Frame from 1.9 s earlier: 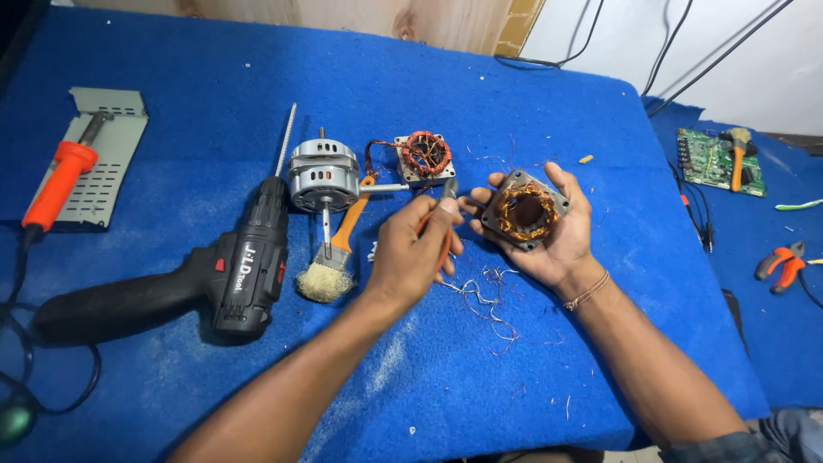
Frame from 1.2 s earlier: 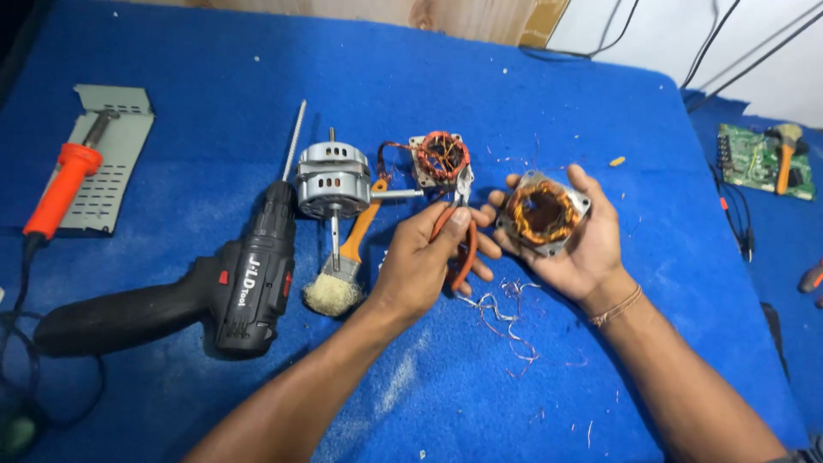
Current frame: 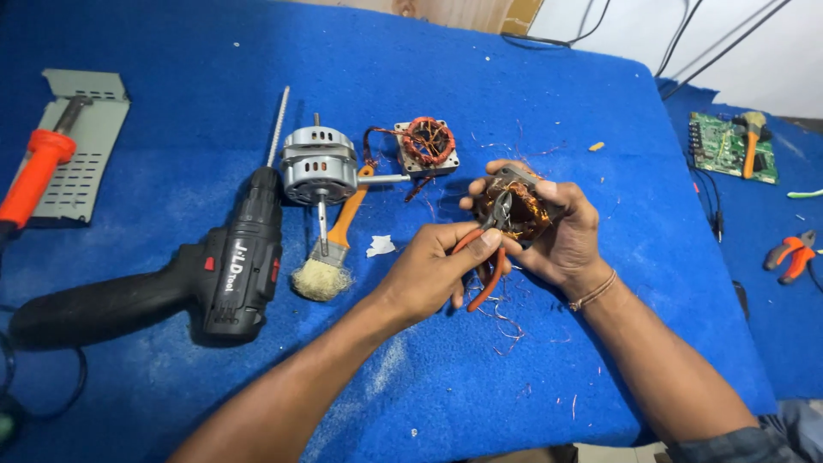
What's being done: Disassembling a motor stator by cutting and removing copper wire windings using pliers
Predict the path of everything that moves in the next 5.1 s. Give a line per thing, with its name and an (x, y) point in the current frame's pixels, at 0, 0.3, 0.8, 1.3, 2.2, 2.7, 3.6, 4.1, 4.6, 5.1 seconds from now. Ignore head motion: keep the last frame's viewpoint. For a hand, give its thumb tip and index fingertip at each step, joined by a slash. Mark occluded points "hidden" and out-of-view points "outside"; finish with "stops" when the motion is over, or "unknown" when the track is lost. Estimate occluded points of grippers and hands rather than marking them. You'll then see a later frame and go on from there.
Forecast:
red-handled cutting pliers: (489, 240) (490, 240) (484, 247) (484, 257) (482, 271) (479, 285) (480, 279) (484, 270) (471, 254) (469, 244)
square stator with copper windings: (519, 206) (518, 205) (523, 213) (525, 207) (530, 224) (532, 235) (528, 244) (525, 269) (508, 222) (498, 219)
left hand: (501, 229)/(506, 255) (496, 238)/(514, 249) (494, 243)/(510, 260) (494, 254)/(501, 273) (492, 266)/(493, 289) (492, 278)/(493, 301) (505, 305)/(481, 314) (514, 285)/(491, 301) (505, 251)/(488, 274) (492, 235)/(487, 260)
right hand: (542, 182)/(486, 165) (539, 204)/(490, 169) (520, 247)/(492, 192) (527, 231)/(495, 178) (532, 251)/(496, 212) (534, 261)/(499, 233) (541, 266)/(497, 239) (522, 230)/(489, 229) (491, 235)/(475, 189) (487, 217)/(488, 179)

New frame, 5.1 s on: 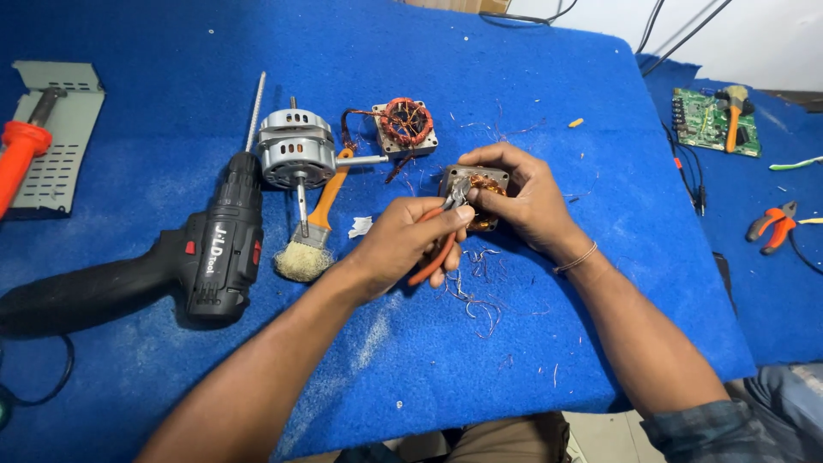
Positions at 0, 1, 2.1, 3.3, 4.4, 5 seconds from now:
red-handled cutting pliers: (446, 221) (451, 224) (433, 205) (447, 223) (450, 217) (439, 213)
left hand: (469, 211)/(465, 236) (465, 221)/(478, 234) (444, 194)/(452, 219) (454, 218)/(461, 236) (458, 209)/(473, 219) (476, 221)/(457, 238)
right hand: (466, 195)/(465, 157) (465, 189)/(465, 167) (471, 179)/(476, 158) (471, 184)/(476, 165) (467, 190)/(474, 170) (458, 193)/(463, 174)

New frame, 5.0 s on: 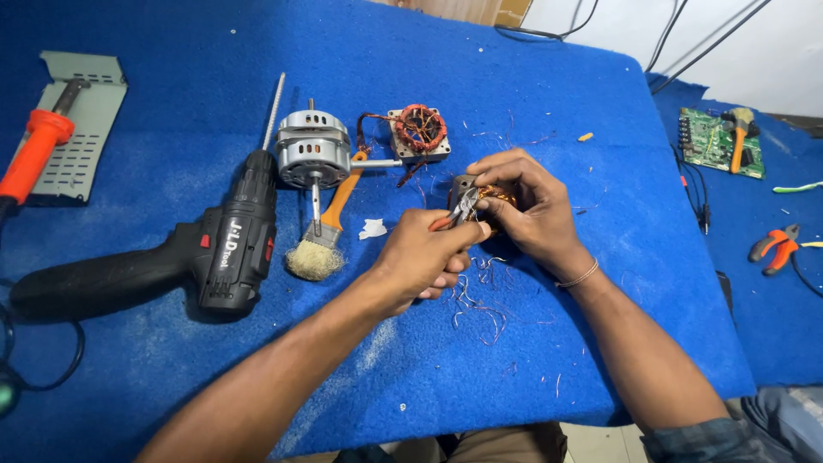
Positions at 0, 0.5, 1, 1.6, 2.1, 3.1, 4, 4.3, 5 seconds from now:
red-handled cutting pliers: (451, 220) (466, 216) (469, 218) (446, 199) (445, 205) (431, 191) (435, 195) (441, 197) (425, 193)
left hand: (487, 229)/(468, 245) (477, 230)/(449, 235) (470, 227)/(443, 224) (467, 212)/(450, 203) (469, 212)/(458, 212) (458, 211)/(454, 215) (457, 208)/(463, 198) (459, 211)/(462, 206) (456, 205)/(451, 216)
right hand: (470, 201)/(476, 183) (478, 196)/(484, 185) (478, 193)/(483, 182) (473, 199)/(473, 179) (470, 208)/(473, 186) (472, 214)/(467, 190) (467, 206)/(468, 185) (469, 209)/(468, 188) (465, 212)/(462, 194)

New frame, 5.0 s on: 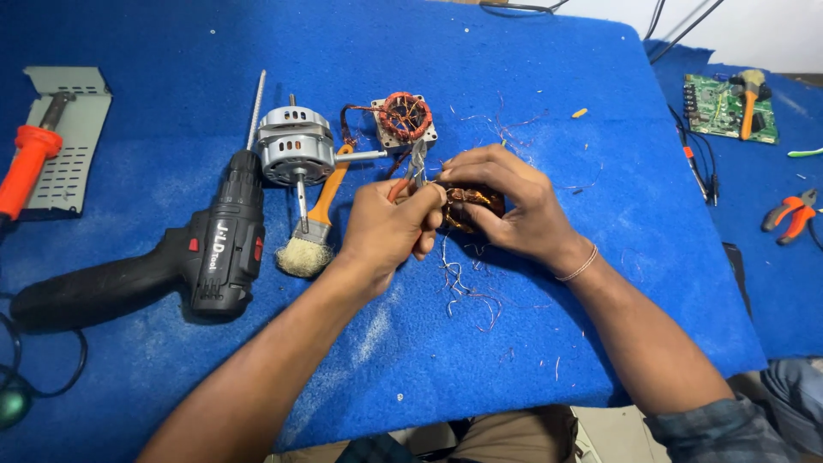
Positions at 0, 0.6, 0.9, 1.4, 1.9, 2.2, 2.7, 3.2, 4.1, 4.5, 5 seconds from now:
red-handled cutting pliers: (411, 184) (418, 188) (417, 182) (409, 181) (392, 164) (358, 136) (406, 172) (420, 182) stops
left hand: (444, 194)/(440, 205) (453, 185)/(446, 197) (450, 190)/(445, 193) (444, 186)/(436, 199) (421, 151)/(417, 177) (390, 119)/(393, 148) (442, 188)/(434, 178) (445, 196)/(433, 187) (438, 197)/(432, 193) (436, 196)/(432, 193) (439, 181)/(432, 206)
right hand: (453, 200)/(448, 182) (455, 195)/(451, 172) (455, 200)/(447, 178) (448, 207)/(440, 181) (452, 209)/(441, 177) (453, 207)/(443, 176) (460, 189)/(449, 161) (457, 177)/(455, 163) (472, 162)/(479, 169) (488, 147)/(490, 153) (474, 166)/(479, 166)

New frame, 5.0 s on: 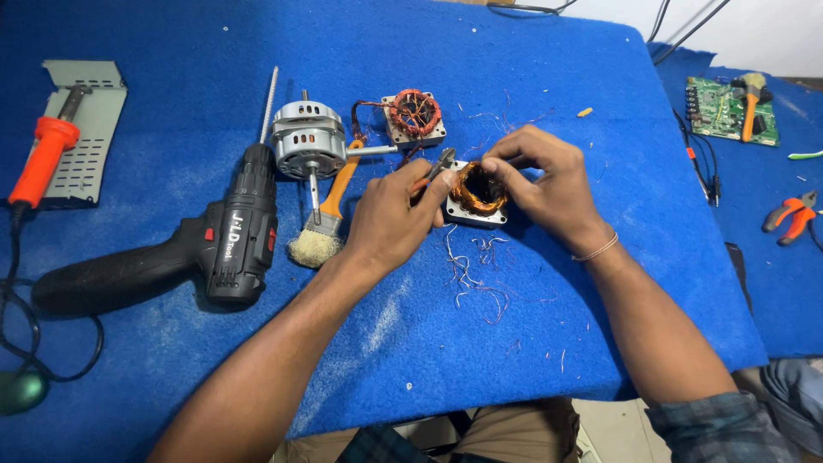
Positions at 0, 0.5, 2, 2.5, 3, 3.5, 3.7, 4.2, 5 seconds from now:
red-handled cutting pliers: (431, 176) (432, 177) (441, 176) (463, 216) (477, 235) (475, 238) (476, 242) (478, 242) (478, 248)
square stator with copper windings: (477, 192) (475, 193) (483, 193) (493, 167) (491, 166) (486, 181) (487, 183) (499, 175) (500, 179)
left hand: (449, 175)/(442, 200) (448, 173)/(442, 204) (461, 168)/(458, 198) (480, 204)/(487, 224) (483, 215)/(497, 237) (483, 220)/(495, 242) (482, 221)/(495, 245) (486, 222)/(498, 244) (488, 225)/(496, 250)
right hand: (484, 161)/(488, 162) (480, 203)/(488, 200) (484, 179)/(476, 162) (494, 158)/(500, 133) (492, 159)/(499, 124) (487, 177)/(485, 136) (486, 179)/(486, 142) (503, 167)/(505, 139) (501, 173)/(510, 148)

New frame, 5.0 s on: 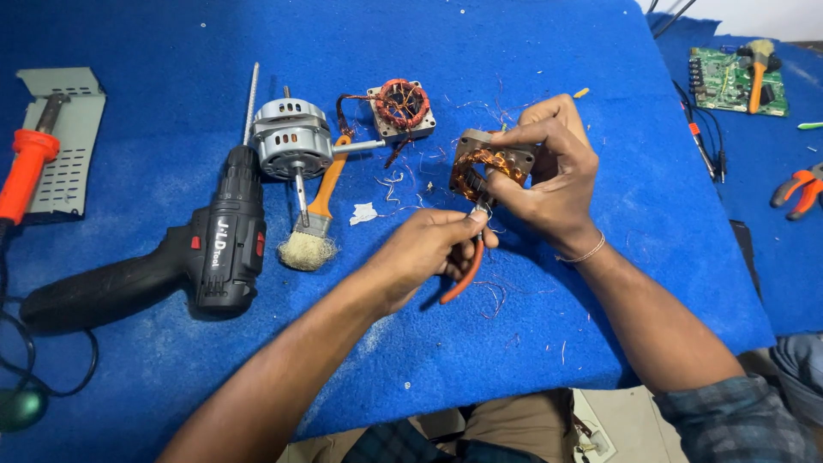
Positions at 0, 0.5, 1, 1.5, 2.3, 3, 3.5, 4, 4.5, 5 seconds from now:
red-handled cutting pliers: (473, 242) (471, 239) (496, 265) (447, 215) (434, 181) (453, 205) (467, 229) (466, 237) (458, 235) (463, 194)
square stator with copper windings: (491, 170) (495, 165) (494, 164) (485, 167) (487, 170) (492, 185) stops
left hand: (482, 218)/(492, 242) (501, 220)/(502, 245) (521, 290)/(503, 297) (468, 207)/(471, 222) (445, 160)/(460, 179) (468, 188)/(468, 219) (483, 214)/(503, 229) (482, 212)/(503, 230) (478, 208)/(492, 224) (467, 205)/(457, 214)
right hand: (493, 163)/(500, 137) (493, 158)/(505, 133) (495, 152)/(504, 128) (478, 161)/(486, 131) (473, 156)/(479, 149) (498, 128)/(488, 146) (502, 142)/(484, 166) (472, 189)/(477, 179) (470, 191)/(473, 182) (474, 180)/(481, 174)

